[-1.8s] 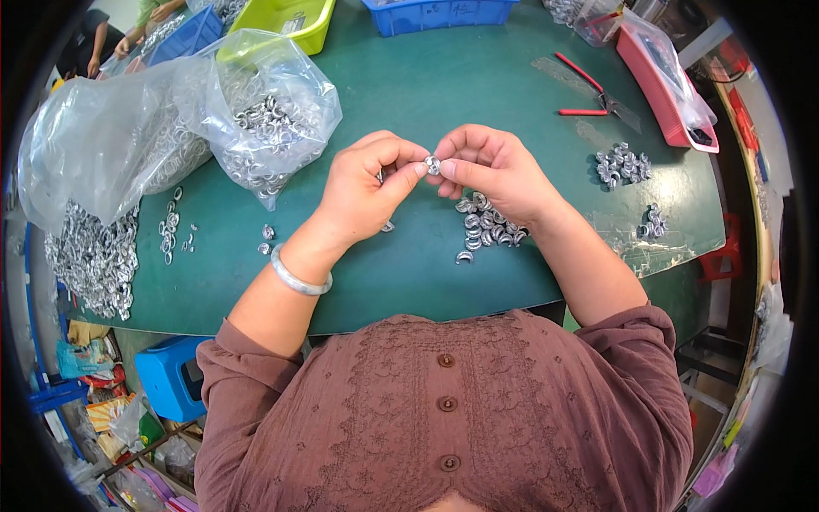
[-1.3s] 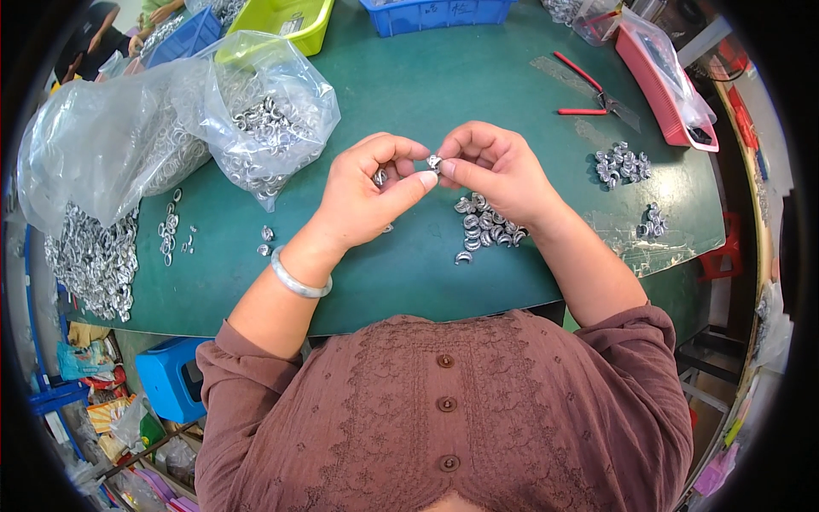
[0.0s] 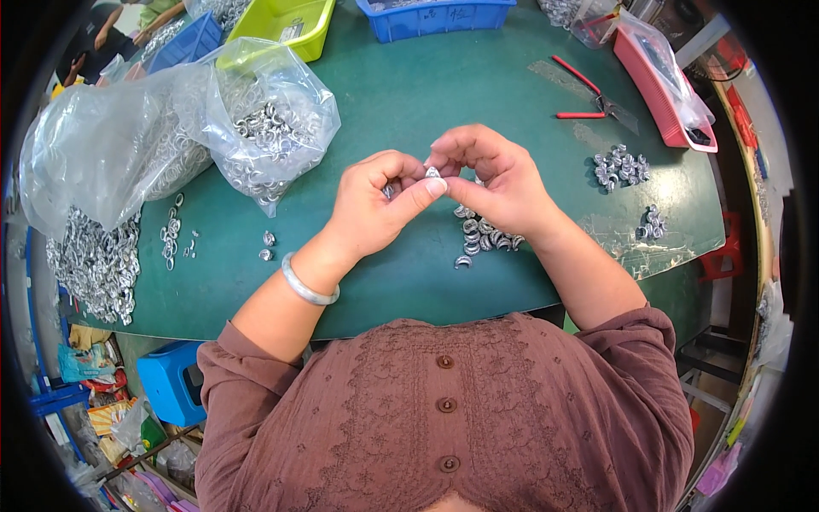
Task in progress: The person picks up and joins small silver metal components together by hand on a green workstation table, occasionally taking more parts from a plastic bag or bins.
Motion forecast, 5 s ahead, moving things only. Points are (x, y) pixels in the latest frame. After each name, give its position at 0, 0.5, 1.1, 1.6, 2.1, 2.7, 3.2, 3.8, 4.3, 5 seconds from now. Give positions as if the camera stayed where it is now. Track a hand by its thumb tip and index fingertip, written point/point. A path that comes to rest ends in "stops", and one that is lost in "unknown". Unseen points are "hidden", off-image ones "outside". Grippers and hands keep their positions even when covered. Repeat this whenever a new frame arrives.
small curved silver metal piece: (388, 233) (388, 233) (388, 233) (397, 234) (426, 182) (429, 173) (430, 166) (425, 162) (429, 164) (433, 168)
handful of silver metal pieces: (388, 192) (382, 186) (375, 172) (370, 162) (399, 205) (394, 201) (391, 190) (387, 178) (386, 185) (388, 186)
left hand: (436, 189)/(425, 179) (428, 180)/(423, 157) (398, 149)/(406, 148) (403, 150)/(408, 152) (423, 172)/(431, 192) (415, 165)/(425, 174) (422, 168)/(433, 170) (426, 171)/(431, 168) (425, 180)/(424, 153) (427, 184)/(426, 154)
right hand: (442, 185)/(436, 149) (442, 182)/(433, 147) (415, 229)/(405, 228) (416, 240)/(405, 232) (440, 187)/(437, 177) (439, 179)/(429, 161) (437, 179)/(430, 155) (440, 180)/(434, 155) (446, 162)/(435, 164) (445, 169)/(437, 172)

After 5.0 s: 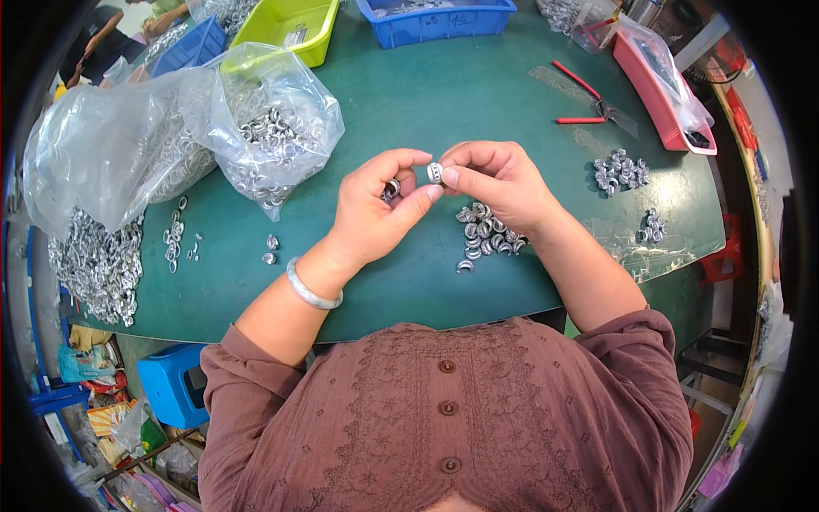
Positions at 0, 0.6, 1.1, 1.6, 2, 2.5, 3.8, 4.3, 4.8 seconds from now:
small curved silver metal piece: (435, 173) (428, 177) (403, 172) hidden hidden hidden hidden hidden hidden
small curved silver metal piece: hidden hidden (482, 185) (444, 179) (438, 177) (438, 178) (433, 175) (420, 174) hidden
small curved silver metal piece: hidden hidden hidden hidden hidden hidden hidden (490, 172) (467, 169)
handful of silver metal pieces: (390, 191) (393, 192) (401, 197) hidden hidden hidden (397, 191) (403, 184) (405, 199)
left hand: (429, 189)/(428, 160) (436, 189)/(432, 181) (410, 171)/(423, 162) (440, 185)/(450, 198) (431, 181)/(441, 189) (436, 182)/(441, 187) (436, 191)/(436, 175) (426, 187)/(426, 167) (409, 169)/(420, 168)
right hand: (447, 174)/(439, 177) (448, 183)/(440, 172) (492, 176)/(482, 167) (457, 177)/(452, 166) (450, 187)/(440, 172) (448, 189)/(437, 169) (448, 183)/(447, 177) (494, 149)/(487, 143) (476, 176)/(473, 166)

